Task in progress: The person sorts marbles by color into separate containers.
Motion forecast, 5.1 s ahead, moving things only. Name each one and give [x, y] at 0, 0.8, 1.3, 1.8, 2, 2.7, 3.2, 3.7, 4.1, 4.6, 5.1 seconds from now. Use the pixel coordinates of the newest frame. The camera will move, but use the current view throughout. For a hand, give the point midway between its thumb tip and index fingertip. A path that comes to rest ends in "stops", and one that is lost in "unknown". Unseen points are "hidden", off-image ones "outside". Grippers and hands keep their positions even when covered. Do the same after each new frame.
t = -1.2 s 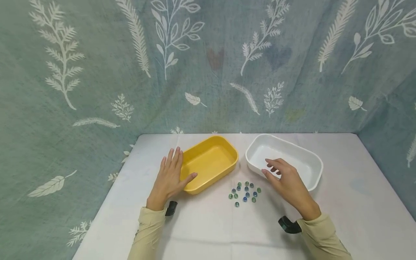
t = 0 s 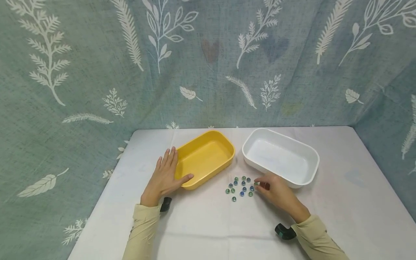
blue glass marble: [252, 188] [252, 188] [253, 187] [251, 184] [249, 182] [246, 171] [238, 165] [231, 158] [225, 153] [217, 150] [211, 148]
right hand: [247, 185] [244, 189] [244, 188] [242, 186] [241, 184] [237, 172] [230, 165] [222, 158] [216, 153] [209, 149] [204, 147]

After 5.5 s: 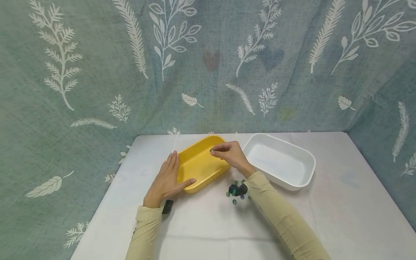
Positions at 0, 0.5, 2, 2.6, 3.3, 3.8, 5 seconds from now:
blue glass marble: [212, 150] [209, 152] [204, 173] [204, 173] hidden hidden hidden
right hand: [204, 151] [201, 153] [200, 154] [207, 151] [227, 161] [237, 172] [239, 188]

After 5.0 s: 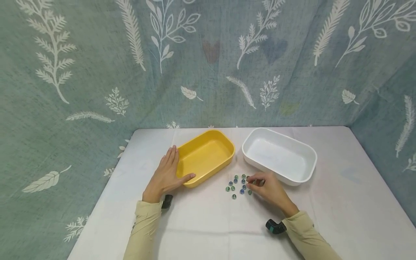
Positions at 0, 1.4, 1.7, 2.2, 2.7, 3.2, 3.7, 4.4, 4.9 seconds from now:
blue glass marble: [244, 187] [244, 187] [243, 187] [243, 187] [244, 184] [244, 181] [243, 179] [240, 169] [234, 158]
right hand: [239, 183] [236, 188] [235, 188] [235, 188] [236, 186] [235, 182] [235, 181] [232, 170] [226, 159]

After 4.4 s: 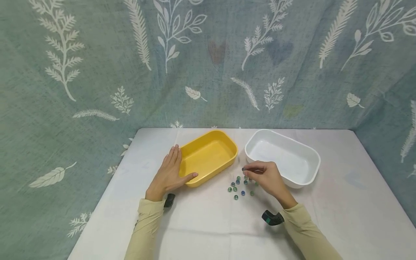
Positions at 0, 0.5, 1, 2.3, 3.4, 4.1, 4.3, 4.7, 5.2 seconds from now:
blue glass marble: [243, 170] [238, 158] [230, 151] [218, 144] [206, 148] [202, 151] [202, 151] [190, 156] [190, 156]
right hand: [235, 170] [229, 159] [222, 152] [209, 145] [199, 148] [196, 152] [196, 153] [197, 151] [204, 148]

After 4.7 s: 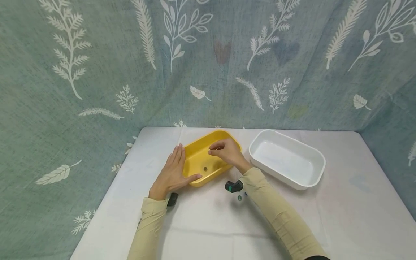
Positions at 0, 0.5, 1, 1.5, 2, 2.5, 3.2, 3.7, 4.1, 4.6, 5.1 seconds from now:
right hand: [201, 151] [208, 148] [218, 152] [229, 160] [240, 172] [242, 181] [242, 188] [240, 190] [239, 193] stops

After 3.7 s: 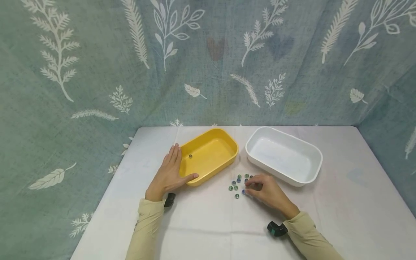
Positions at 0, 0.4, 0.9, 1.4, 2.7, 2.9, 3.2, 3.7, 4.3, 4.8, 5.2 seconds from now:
blue glass marble: [244, 192] [244, 192] [244, 192] [244, 192] [246, 187] [246, 185] [246, 182] [242, 171] [236, 161] [230, 155] [224, 150]
right hand: [237, 188] [236, 191] [235, 193] [235, 193] [238, 189] [238, 187] [237, 184] [234, 172] [227, 162] [221, 156] [216, 151]

